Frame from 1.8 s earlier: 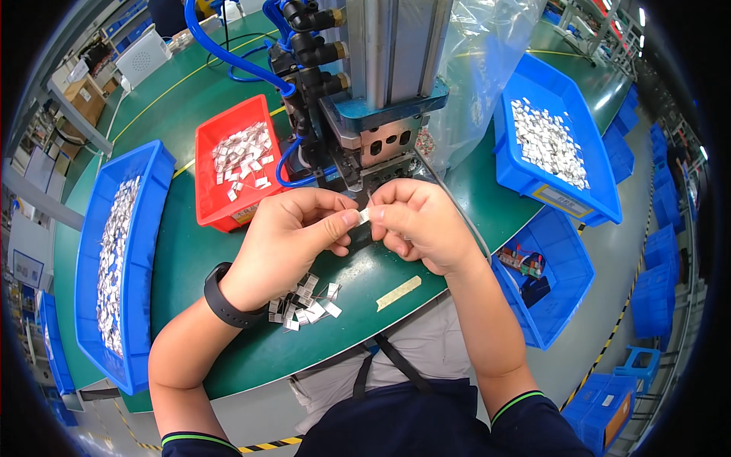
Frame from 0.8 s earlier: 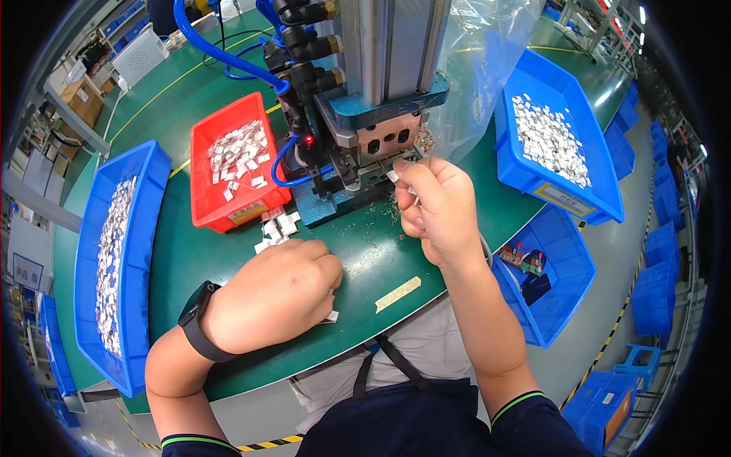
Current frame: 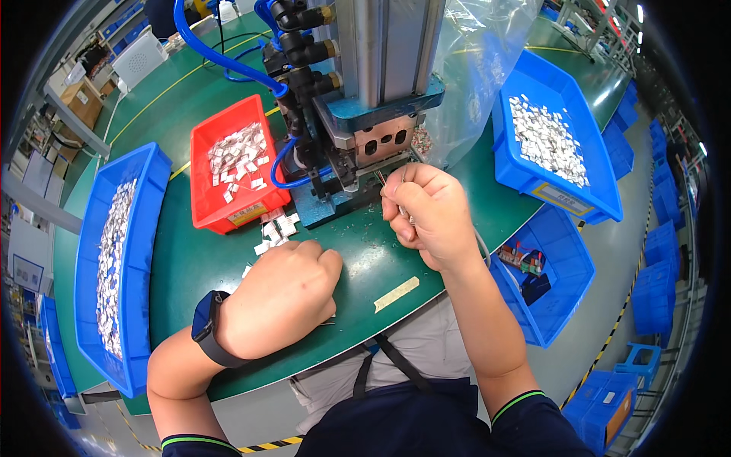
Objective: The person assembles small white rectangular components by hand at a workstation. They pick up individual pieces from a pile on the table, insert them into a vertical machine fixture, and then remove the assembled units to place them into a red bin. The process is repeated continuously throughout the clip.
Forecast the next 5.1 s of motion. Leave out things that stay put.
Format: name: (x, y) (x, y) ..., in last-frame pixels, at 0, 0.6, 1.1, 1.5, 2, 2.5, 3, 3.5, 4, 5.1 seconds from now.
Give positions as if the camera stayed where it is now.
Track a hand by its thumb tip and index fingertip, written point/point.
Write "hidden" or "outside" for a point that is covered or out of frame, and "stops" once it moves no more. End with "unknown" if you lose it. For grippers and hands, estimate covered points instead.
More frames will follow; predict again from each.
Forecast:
small white component with wire lead: hidden (350, 226) (373, 211) (385, 181) (380, 175) hidden hidden hidden hidden hidden
small white component with wire lead: hidden hidden hidden hidden hidden hidden hidden (363, 237) (379, 188) hidden
left hand: (318, 290)/(323, 275) (340, 237)/(336, 226) (342, 240)/(334, 211) (319, 275)/(326, 255) (314, 272)/(322, 256) (317, 271)/(321, 262) (350, 232)/(330, 209) (354, 237)/(343, 205) (306, 284)/(308, 266) (351, 207)/(344, 201)
right hand: (392, 185)/(393, 192) (356, 220)/(362, 224) (376, 200)/(382, 212) (394, 174)/(402, 189) (387, 175)/(391, 185) (390, 186)/(389, 188) (365, 215)/(368, 219) (362, 222)/(367, 232) (388, 179)/(395, 193) (383, 189)/(380, 199)

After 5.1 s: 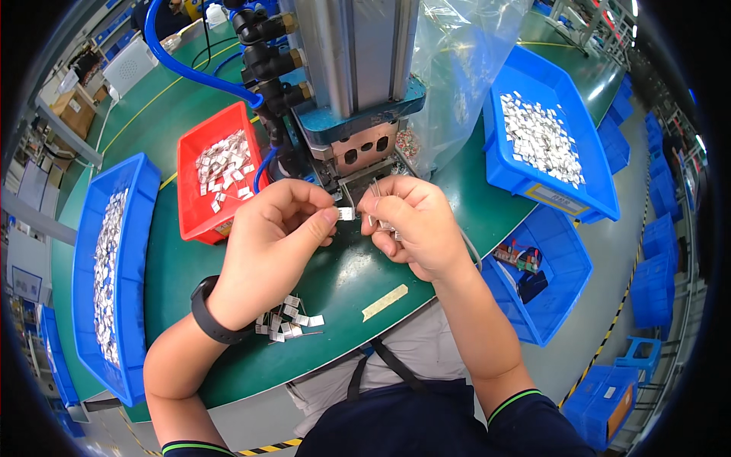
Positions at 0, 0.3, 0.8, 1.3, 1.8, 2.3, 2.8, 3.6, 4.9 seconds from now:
small white component with wire lead: (345, 214) (356, 203) (358, 188) (364, 201) hidden hidden hidden hidden hidden
small white component with wire lead: hidden hidden hidden hidden (323, 213) (353, 208) (359, 195) hidden hidden
small white component with wire lead: hidden hidden hidden hidden hidden hidden hidden (339, 231) (373, 195)
small bunch of white components: hidden hidden hidden hidden hidden hidden hidden (382, 219) (401, 217)
left hand: (335, 216)/(328, 210) (342, 238)/(333, 223) (300, 320)/(305, 311) (301, 290)/(306, 281) (321, 214)/(317, 197) (332, 268)/(325, 248) (310, 309)/(311, 301) (329, 232)/(319, 227) (339, 250)/(332, 246)
right hand: (368, 196)/(366, 206) (367, 195)/(368, 208) (370, 184)/(378, 201) (371, 189)/(370, 192) (364, 204)/(367, 206) (363, 199)/(363, 204) (371, 187)/(373, 194) (348, 218)/(351, 223) (381, 187)/(386, 202)

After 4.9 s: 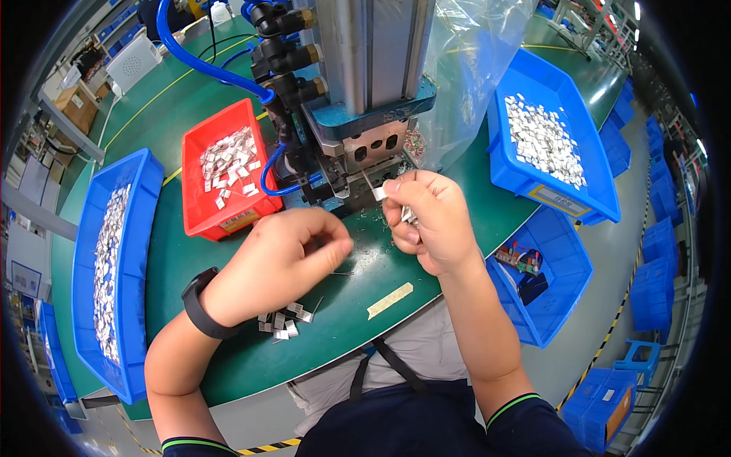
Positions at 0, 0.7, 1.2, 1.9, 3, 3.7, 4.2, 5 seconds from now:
small white component with wire lead: hidden hidden (344, 232) (360, 198) (374, 207) hidden hidden hidden
pile of white wired components: (282, 319) (282, 319) (282, 319) (282, 319) hidden (303, 285) (307, 281) (296, 266)
small bunch of white components: (408, 215) (407, 206) (399, 219) (393, 225) (398, 223) (393, 222) (395, 230) (416, 220)
left hand: (346, 247)/(338, 243) (327, 275)/(325, 260) (335, 238)/(333, 230) (344, 221)/(334, 212) (325, 299)/(313, 246) (312, 294)/(305, 264) (299, 260)/(289, 234) (340, 251)/(333, 248)
right hand: (389, 185)/(393, 200) (393, 176)/(399, 192) (382, 188)/(387, 198) (369, 193)/(370, 212) (378, 189)/(375, 199) (381, 190)/(381, 206) (373, 200)/(381, 210) (401, 173)/(408, 197)

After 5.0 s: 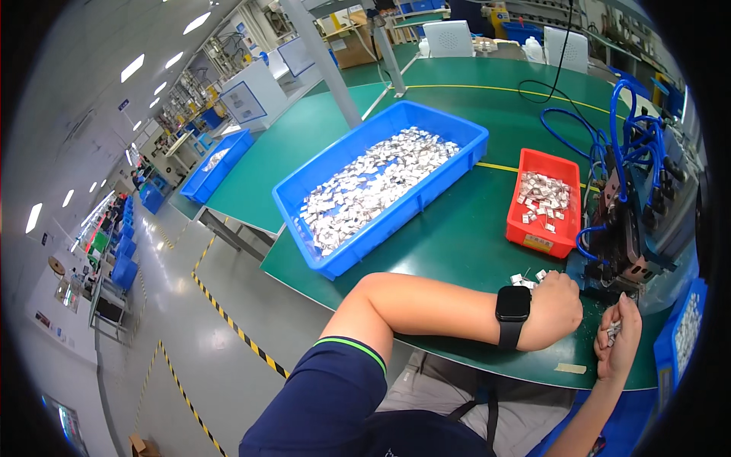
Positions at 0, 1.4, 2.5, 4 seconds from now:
small white component with wire lead: hidden hidden (600, 313) (615, 291)
left hand: (564, 314)/(561, 308) (607, 305)/(604, 296) (586, 296)/(588, 283) (551, 329)/(572, 318)
right hand: (628, 294)/(619, 313) (620, 301)/(612, 307) (609, 304)/(604, 314) (624, 290)/(617, 302)

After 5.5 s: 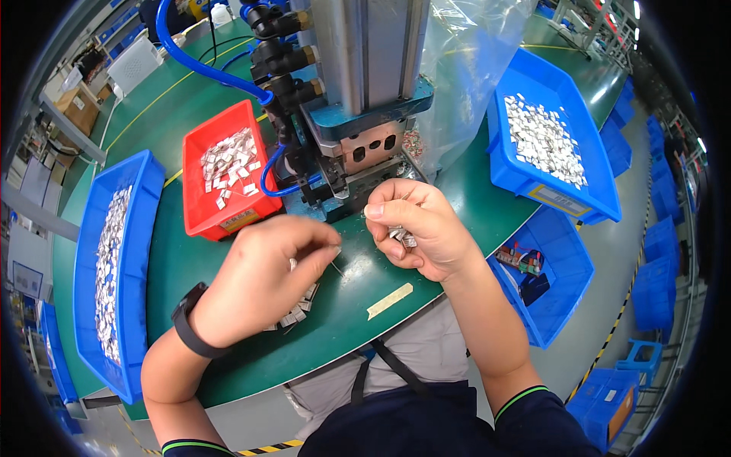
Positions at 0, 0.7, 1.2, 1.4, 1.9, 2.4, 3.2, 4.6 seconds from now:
small white component with wire lead: hidden (358, 229) (381, 186) (381, 184) hidden hidden hidden hidden
small white component with wire lead: hidden hidden hidden hidden hidden (344, 229) (378, 188) hidden
small bunch of white components: (401, 236) (394, 251) (406, 216) (406, 215) (401, 221) (387, 222) (408, 217) (392, 242)
left hand: (329, 258)/(330, 244) (333, 224)/(329, 218) (328, 281)/(338, 255) (325, 283)/(335, 254) (324, 274)/(336, 241) (330, 223)/(320, 205) (352, 282)/(359, 271) (334, 243)/(335, 237)
right hand: (374, 207)/(380, 215) (363, 220)/(366, 234) (388, 180)/(392, 202) (389, 178)/(390, 200) (383, 190)/(379, 200) (352, 223)/(357, 230) (390, 180)/(391, 199) (362, 214)/(373, 231)

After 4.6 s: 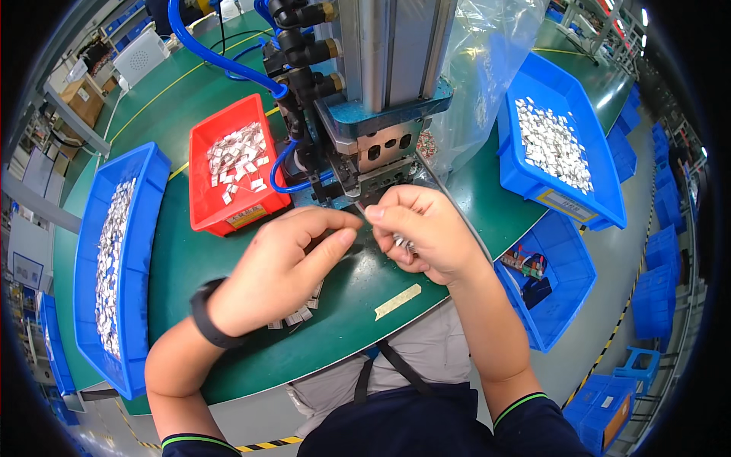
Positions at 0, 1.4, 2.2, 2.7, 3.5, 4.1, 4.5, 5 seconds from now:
small white component with wire lead: hidden (301, 241) (311, 251) (333, 241) (394, 212) (385, 191) (383, 192) (378, 232)
small bunch of white components: (403, 241) (409, 238) (408, 240) (408, 240) (422, 234) (410, 221) (408, 219) hidden
left hand: (345, 240)/(345, 234) (293, 257)/(294, 242) (301, 259)/(307, 244) (319, 248)/(319, 239) (343, 239)/(336, 222) (371, 307)/(378, 294) (371, 306)/(380, 293) (357, 236)/(363, 221)
right hand: (374, 211)/(385, 229) (384, 212)/(387, 218) (384, 212)/(387, 220) (380, 212)/(384, 221) (398, 198)/(404, 212) (393, 180)/(399, 199) (391, 181)/(399, 201) (382, 220)/(385, 230)

